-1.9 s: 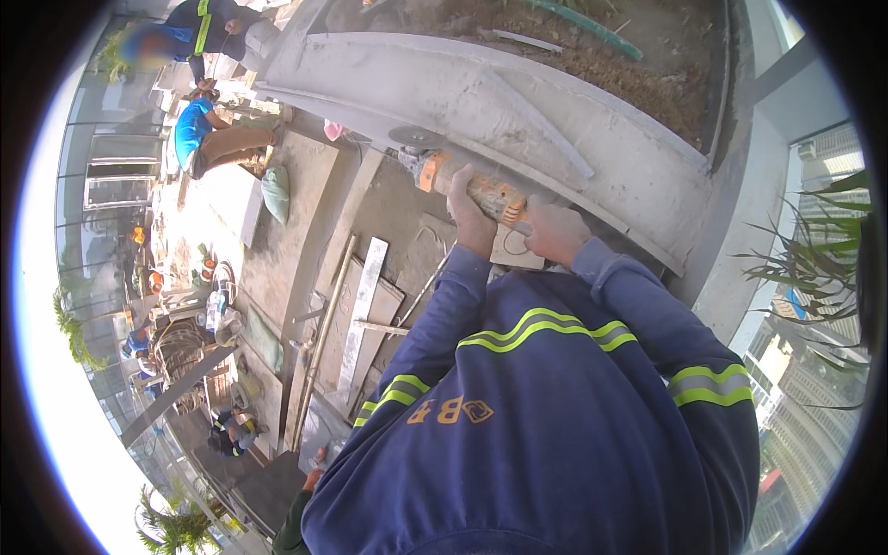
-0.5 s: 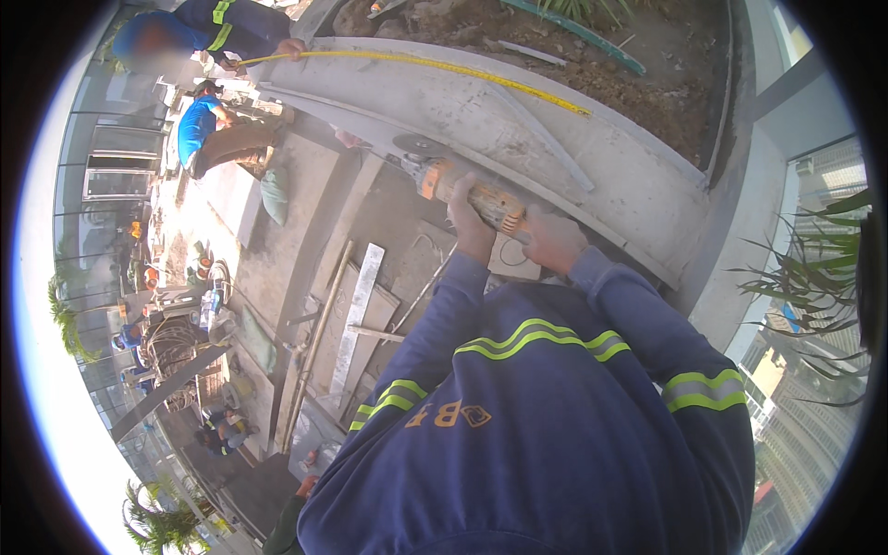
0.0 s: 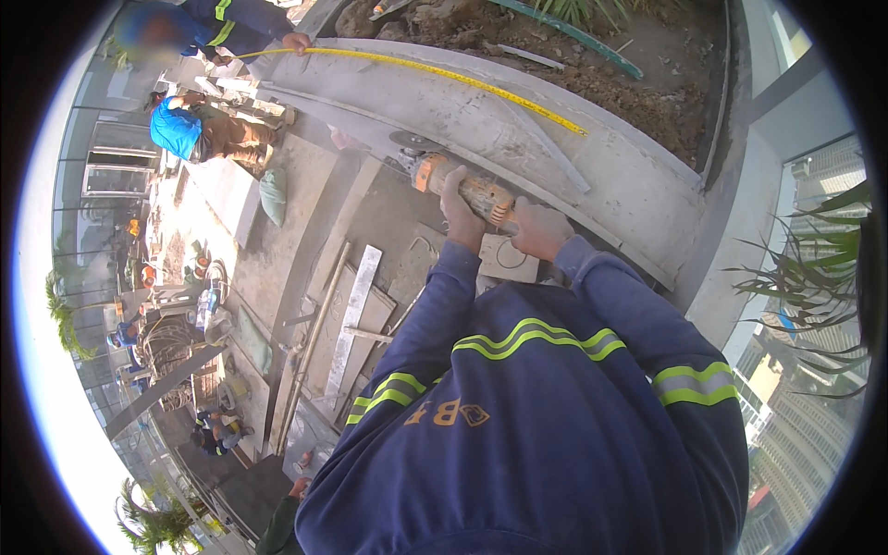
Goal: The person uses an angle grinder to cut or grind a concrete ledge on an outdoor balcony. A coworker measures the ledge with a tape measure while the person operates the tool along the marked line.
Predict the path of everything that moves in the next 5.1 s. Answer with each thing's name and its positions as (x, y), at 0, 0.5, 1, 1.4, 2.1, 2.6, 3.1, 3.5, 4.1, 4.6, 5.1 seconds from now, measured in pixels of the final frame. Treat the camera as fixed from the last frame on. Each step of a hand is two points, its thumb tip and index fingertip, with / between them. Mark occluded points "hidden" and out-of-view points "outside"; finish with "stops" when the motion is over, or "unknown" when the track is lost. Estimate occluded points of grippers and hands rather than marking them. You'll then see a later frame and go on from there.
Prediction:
left hand: (462, 171)/(464, 169) (469, 179)/(472, 178) (466, 173)/(470, 172) (475, 182)/(479, 178) (466, 175)/(468, 173) (473, 184)/(476, 183) (466, 175)/(469, 175) (473, 184)/(475, 182) (473, 183)/(475, 179) (471, 179)/(474, 178) (476, 185)/(478, 183)
right hand: (518, 236)/(527, 216) (524, 248)/(537, 228) (525, 239)/(533, 217) (532, 251)/(545, 228) (523, 242)/(532, 220) (530, 254)/(543, 231) (526, 242)/(532, 221) (529, 252)/(541, 232) (530, 252)/(539, 230) (526, 249)/(537, 227) (530, 255)/(544, 233)

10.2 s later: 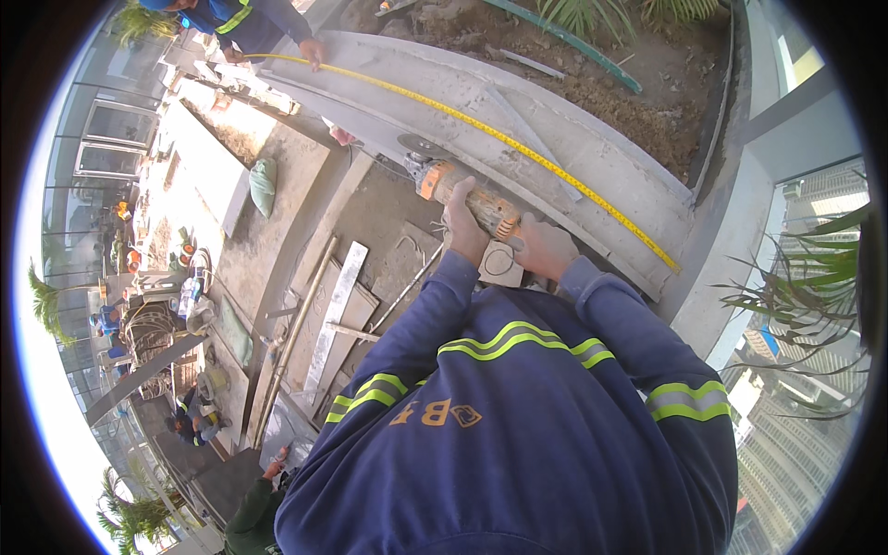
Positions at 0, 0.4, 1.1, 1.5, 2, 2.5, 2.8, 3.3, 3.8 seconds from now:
orange angle grinder: (470, 197) (477, 208) (472, 200) (477, 200) (486, 210) (477, 204) stops
left hand: (471, 181)/(472, 179) (479, 190)/(481, 190) (471, 185)/(473, 183) (475, 184)/(477, 181) (484, 192)/(486, 190) (476, 186)/(479, 185) stops
right hand: (520, 251)/(531, 232) (531, 264)/(542, 244) (525, 256)/(534, 235) (527, 257)/(538, 236) (536, 266)/(548, 245) (526, 258)/(539, 237) stops

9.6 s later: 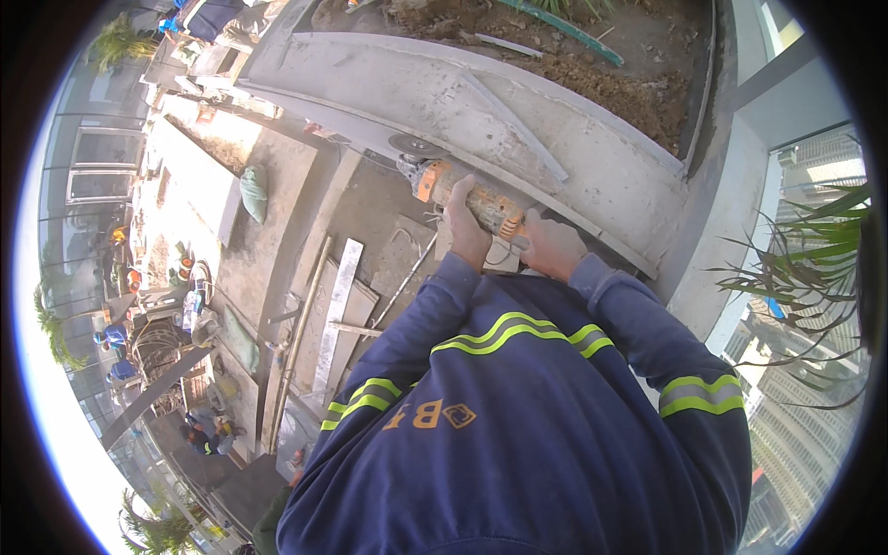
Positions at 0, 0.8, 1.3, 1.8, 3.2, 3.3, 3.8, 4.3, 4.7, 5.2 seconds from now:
orange angle grinder: (469, 196) (470, 193) (477, 203) (475, 202) (478, 204) (479, 206) (475, 199) (479, 204) (484, 209) (478, 198)
left hand: (468, 179)/(471, 180) (469, 178)/(472, 176) (473, 183)/(475, 183) (472, 183)/(475, 181) (476, 186)/(480, 186) (478, 188)/(482, 187) (476, 183)/(480, 180) (478, 186)/(483, 185) (480, 190)/(486, 190) (471, 178)/(476, 177)

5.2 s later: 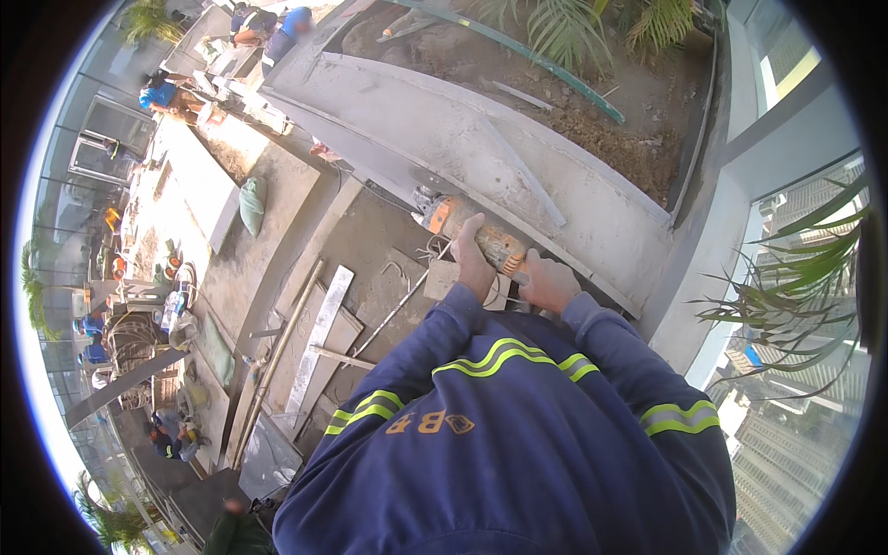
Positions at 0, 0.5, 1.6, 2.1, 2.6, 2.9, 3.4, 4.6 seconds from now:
orange angle grinder: (479, 236) (400, 261) (325, 283) (311, 285) (321, 293) (325, 294) (323, 285) (366, 165)
left hand: (475, 216)/(480, 216) (382, 245)/(390, 243) (319, 274)/(327, 270) (309, 277)/(318, 271) (311, 286)/(319, 280) (312, 284)/(320, 277) (302, 274)/(315, 264) (370, 178)/(384, 157)
right hand: (524, 284)/(534, 264) (463, 270)/(478, 250) (526, 197)/(538, 183) (500, 193)/(511, 178) (520, 180)/(533, 168) (514, 187)/(528, 174) (509, 203)/(521, 187) (339, 248)/(366, 249)

